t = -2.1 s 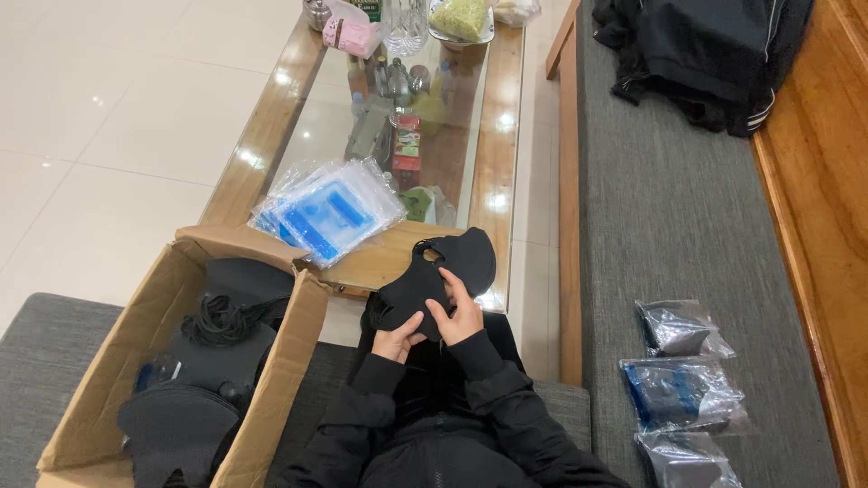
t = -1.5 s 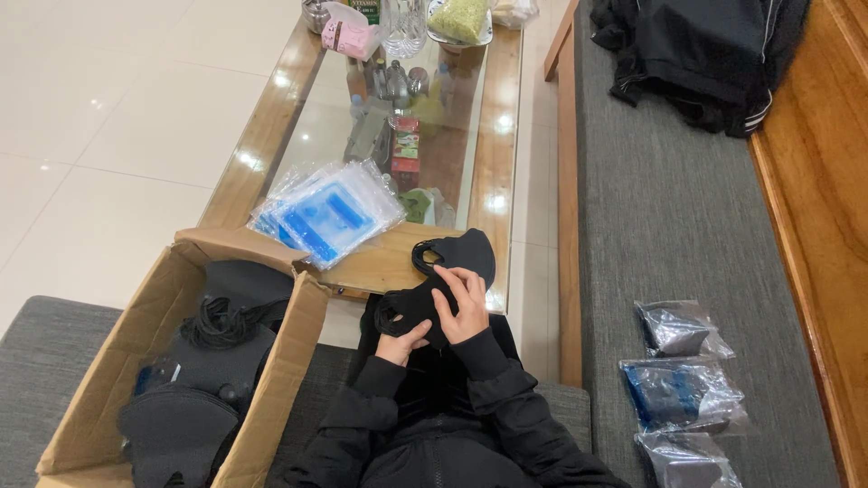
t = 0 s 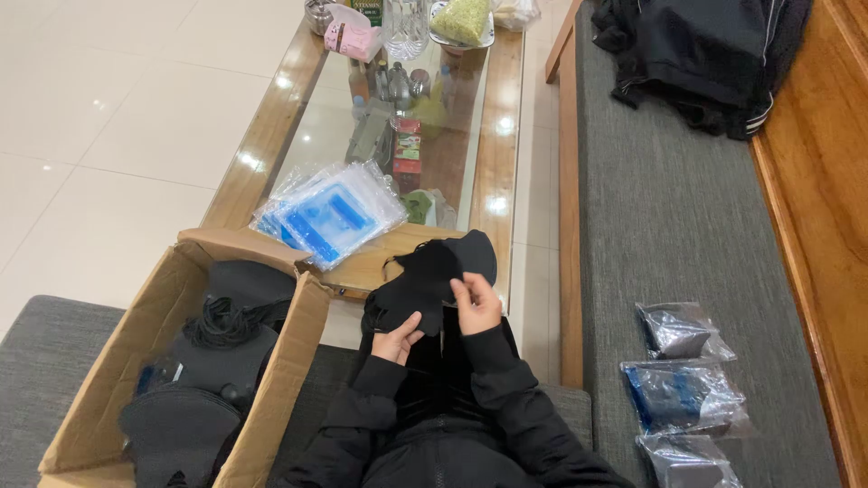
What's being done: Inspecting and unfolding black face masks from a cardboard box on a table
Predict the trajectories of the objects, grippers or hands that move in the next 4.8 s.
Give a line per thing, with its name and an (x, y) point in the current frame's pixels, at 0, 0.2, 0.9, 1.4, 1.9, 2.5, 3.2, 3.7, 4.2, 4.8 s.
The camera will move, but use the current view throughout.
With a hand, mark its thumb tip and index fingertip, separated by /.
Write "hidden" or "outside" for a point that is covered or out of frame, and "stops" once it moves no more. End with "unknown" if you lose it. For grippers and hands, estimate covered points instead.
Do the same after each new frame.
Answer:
black face mask: (431, 268) (460, 259) (460, 259) (458, 256) (456, 256) (459, 260) (459, 260) (459, 260) hidden hidden
black face mask: hidden hidden hidden hidden hidden hidden hidden (406, 292) (458, 255) (461, 258)
right hand: (454, 281)/(456, 277) (473, 274)/(474, 277) (479, 272)/(486, 271) (458, 282)/(460, 260) (455, 284)/(456, 261) (430, 292)/(433, 267) (425, 302)/(432, 300) (429, 306)/(433, 300) (470, 277)/(470, 276) (472, 278)/(488, 259)

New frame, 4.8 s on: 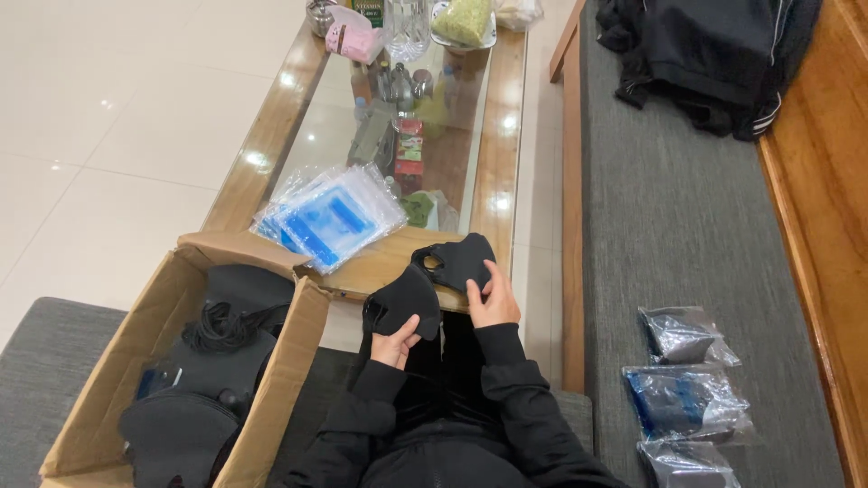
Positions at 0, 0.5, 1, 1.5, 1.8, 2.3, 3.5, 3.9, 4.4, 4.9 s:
black face mask: hidden hidden hidden hidden hidden hidden (407, 300) (460, 262) stops
left hand: (418, 309)/(411, 315) (421, 317)/(408, 306) (420, 319)/(402, 302) (423, 320)/(405, 304) (428, 321)/(410, 307) (436, 324)/(423, 314) (420, 319)/(411, 310) stops
right hand: (471, 281)/(488, 262) (465, 288)/(475, 268) (451, 288)/(460, 271) (428, 310)/(439, 273) (428, 302)/(439, 268) (432, 295)/(430, 283) (430, 306)/(430, 299) (472, 281)/(474, 280) (479, 281)/(493, 270) (474, 284)/(491, 266)

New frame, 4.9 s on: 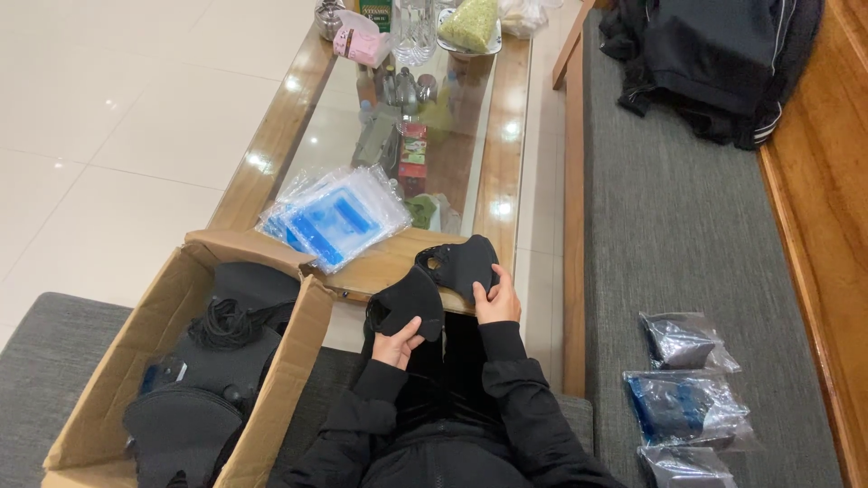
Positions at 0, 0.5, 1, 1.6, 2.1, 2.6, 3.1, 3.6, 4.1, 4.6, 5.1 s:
black face mask: hidden hidden hidden hidden hidden hidden (411, 298) (464, 260) stops
left hand: (418, 319)/(406, 301) (418, 317)/(407, 303) (426, 318)/(407, 305) (437, 324)/(427, 316) (436, 324)/(426, 319) (419, 315)/(407, 304) (423, 316)/(405, 302) (415, 310)/(407, 301) (422, 314)/(410, 305) (421, 317)/(407, 305) (426, 320)/(408, 307)
right hand: (476, 285)/(493, 268) (450, 290)/(463, 271) (435, 309)/(444, 275) (440, 295)/(441, 274) (436, 296)/(445, 297) (425, 312)/(429, 304) (434, 304)/(438, 298) (478, 280)/(479, 282) (481, 283)/(487, 280) (474, 286)/(489, 269) (471, 288)/(482, 271)

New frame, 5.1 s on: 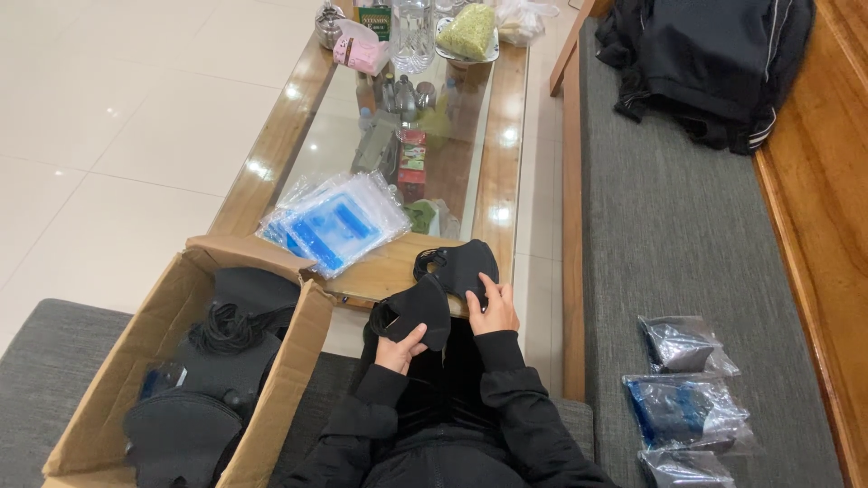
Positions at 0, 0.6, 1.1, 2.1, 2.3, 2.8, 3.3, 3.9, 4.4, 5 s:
black face mask: hidden hidden hidden hidden (411, 301) (422, 285) (462, 266) stops
left hand: (425, 324)/(406, 311) (432, 324)/(417, 313) (440, 330)/(431, 322) (422, 317)/(412, 311) (422, 319)/(409, 310) (425, 320)/(405, 313) (420, 317)/(412, 320) (423, 326)/(408, 310) (424, 326)/(410, 313) (432, 322)/(420, 311)
right hand: (469, 292)/(479, 275) (435, 315)/(444, 280) (439, 305)/(443, 278) (428, 316)/(431, 309) (431, 316)/(432, 310) (445, 299)/(451, 292) (479, 283)/(482, 286) (480, 287)/(494, 278) (477, 285)/(483, 272) (439, 311)/(444, 289)

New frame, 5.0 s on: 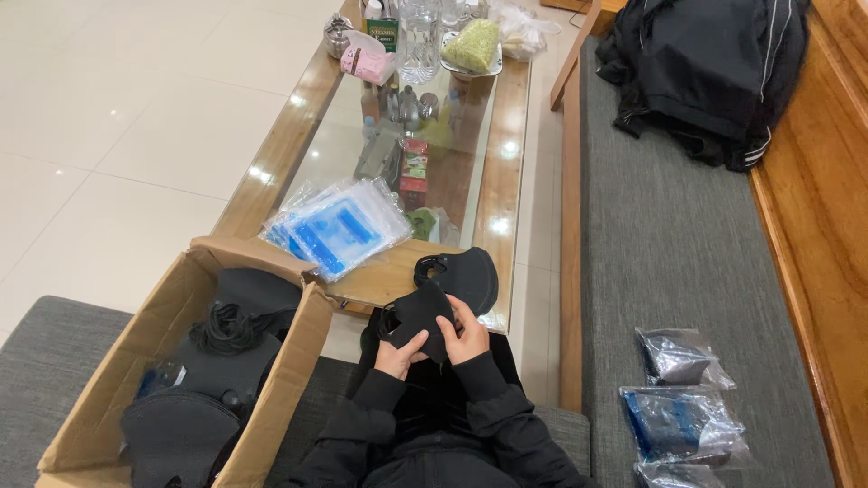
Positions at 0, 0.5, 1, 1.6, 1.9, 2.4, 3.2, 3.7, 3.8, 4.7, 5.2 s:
black face mask: hidden hidden hidden hidden hidden (413, 307) (463, 279) stops
left hand: (432, 329)/(421, 318) (437, 338)/(429, 334) (439, 338)/(431, 337) (431, 332)/(424, 327) (421, 324)/(413, 320) (426, 331)/(405, 318) (419, 334)/(407, 321) (421, 335)/(406, 319) (420, 335)/(406, 319) (429, 328)/(416, 317) (438, 335)/(432, 333)
right hand: (439, 319)/(444, 297) (445, 310)/(448, 288) (444, 305)/(451, 309) (435, 315)/(440, 309) (427, 325)/(432, 318) (434, 322)/(437, 316) (478, 295)/(484, 291) (480, 298)/(491, 281) (479, 298)/(488, 281) (434, 322)/(444, 290) (439, 312)/(446, 286)

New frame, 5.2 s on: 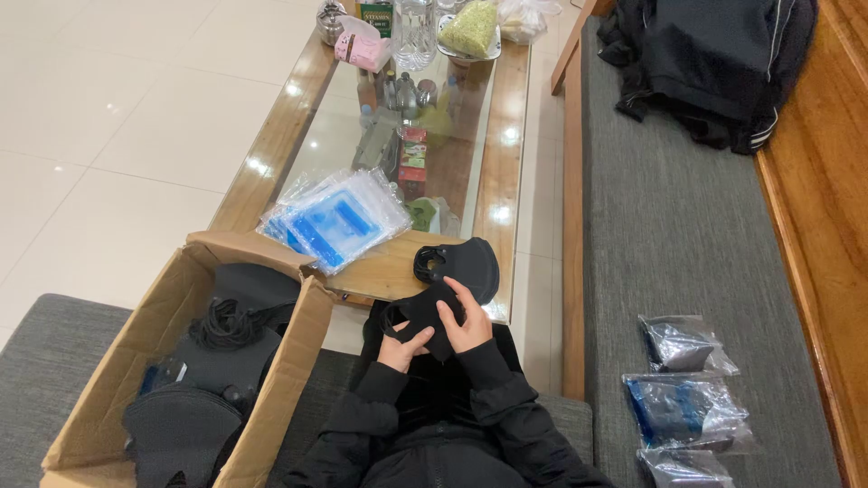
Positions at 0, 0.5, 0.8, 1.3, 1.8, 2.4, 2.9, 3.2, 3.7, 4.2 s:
stack of black face masks: (420, 316) (419, 319) (416, 319) (408, 308) (405, 311) (405, 303) (405, 304) (409, 306) (416, 309) (420, 309)
black face mask: hidden hidden hidden hidden (413, 299) (454, 259) (463, 267) stops
left hand: (438, 326)/(431, 324) (438, 328)/(430, 330) (434, 327)/(427, 325) (421, 315)/(413, 308) (429, 325)/(412, 311) (417, 321)/(412, 324) (415, 317)/(410, 322) (422, 318)/(413, 317) (427, 317)/(418, 311) (432, 320)/(425, 316)
right hand: (439, 304)/(445, 277) (442, 299)/(448, 300) (442, 300)/(444, 297) (430, 317)/(433, 311) (432, 314)/(435, 314) (468, 284)/(474, 281) (478, 283)/(483, 280) (482, 285)/(493, 273) (477, 285)/(482, 271) (441, 308)/(444, 289)

